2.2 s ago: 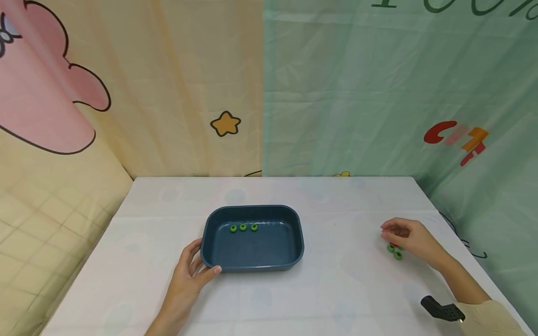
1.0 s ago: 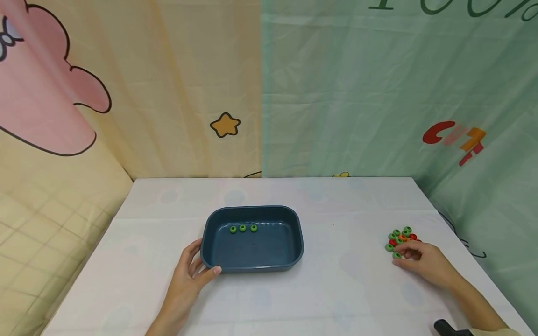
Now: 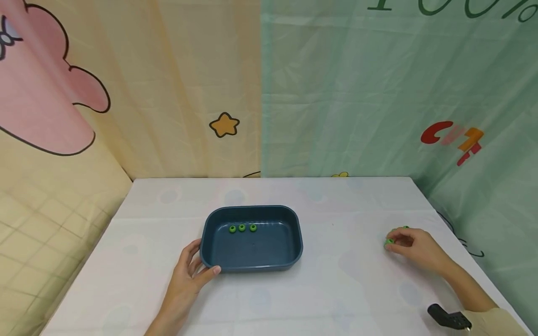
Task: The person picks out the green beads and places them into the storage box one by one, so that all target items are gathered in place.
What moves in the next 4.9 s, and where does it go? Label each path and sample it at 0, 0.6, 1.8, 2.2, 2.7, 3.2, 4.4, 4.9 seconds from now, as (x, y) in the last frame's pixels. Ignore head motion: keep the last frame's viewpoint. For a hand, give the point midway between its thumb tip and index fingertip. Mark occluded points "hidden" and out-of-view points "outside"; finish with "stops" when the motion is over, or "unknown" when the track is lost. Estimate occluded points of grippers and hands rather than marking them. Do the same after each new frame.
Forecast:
green bead: (390, 241) (367, 226) (338, 217) (329, 213) (314, 210) (297, 207) (261, 208) (256, 222)
right hand: (387, 245) (364, 229) (335, 221) (326, 218) (311, 215) (293, 212) (256, 212) (265, 212)

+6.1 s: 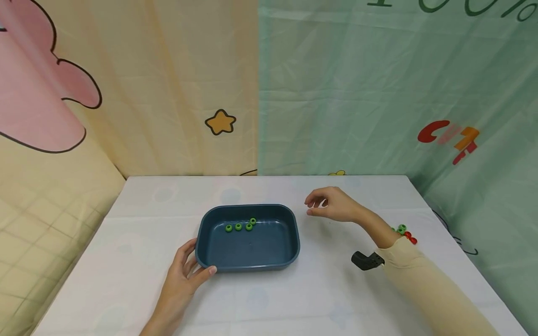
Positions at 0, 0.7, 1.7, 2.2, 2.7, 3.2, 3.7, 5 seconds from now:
green bead: (384, 246) (384, 246) (384, 246) (384, 246) (384, 244) (383, 245) (385, 243) (346, 216)
right hand: (305, 211) (331, 215) (376, 234) (387, 246) (385, 248) (383, 249) (385, 247) (344, 221)

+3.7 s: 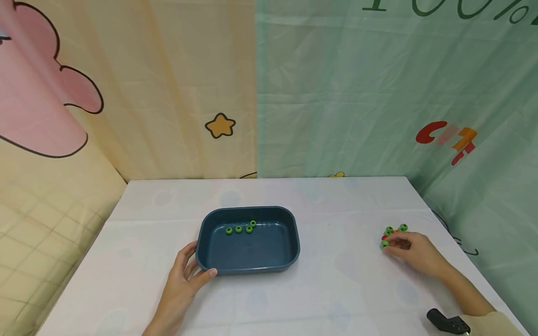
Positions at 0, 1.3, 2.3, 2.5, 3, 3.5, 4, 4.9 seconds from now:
green bead: (385, 244) (345, 217) (294, 204) (285, 203) (266, 207) (260, 214) (258, 227) (258, 227)
right hand: (385, 247) (344, 221) (292, 209) (283, 208) (266, 212) (258, 215) (266, 211) (300, 203)

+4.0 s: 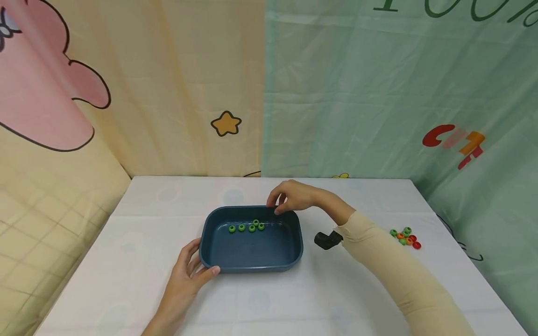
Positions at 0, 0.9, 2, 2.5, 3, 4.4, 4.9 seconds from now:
green bead: (408, 231) (408, 231) (408, 231) (408, 231) (408, 231) (411, 227) (405, 219)
right hand: (270, 211) (305, 204) (371, 200) (389, 204) (407, 217) (408, 230) (402, 221)

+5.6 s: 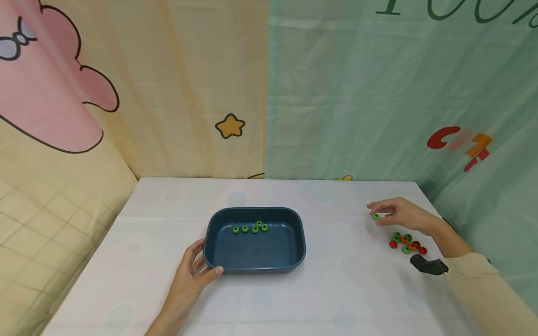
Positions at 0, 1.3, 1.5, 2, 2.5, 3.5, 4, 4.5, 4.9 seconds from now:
green bead: (376, 217) (310, 212) (298, 212) (277, 212) (272, 228) stops
right hand: (373, 220) (306, 216) (295, 218) (273, 217) (272, 215) (318, 211) (352, 211) (385, 217) (404, 225)

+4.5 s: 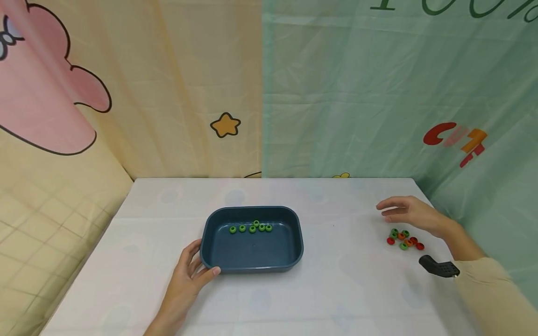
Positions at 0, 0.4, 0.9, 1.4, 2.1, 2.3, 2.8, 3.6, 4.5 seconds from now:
green bead: (405, 233) (405, 233) (405, 233) (404, 232) (403, 220) (395, 217) (373, 213) (356, 211) (339, 212)
right hand: (382, 214) (401, 222) (406, 231) (405, 234) (402, 220) (395, 218) (371, 216) (354, 214) (336, 214)

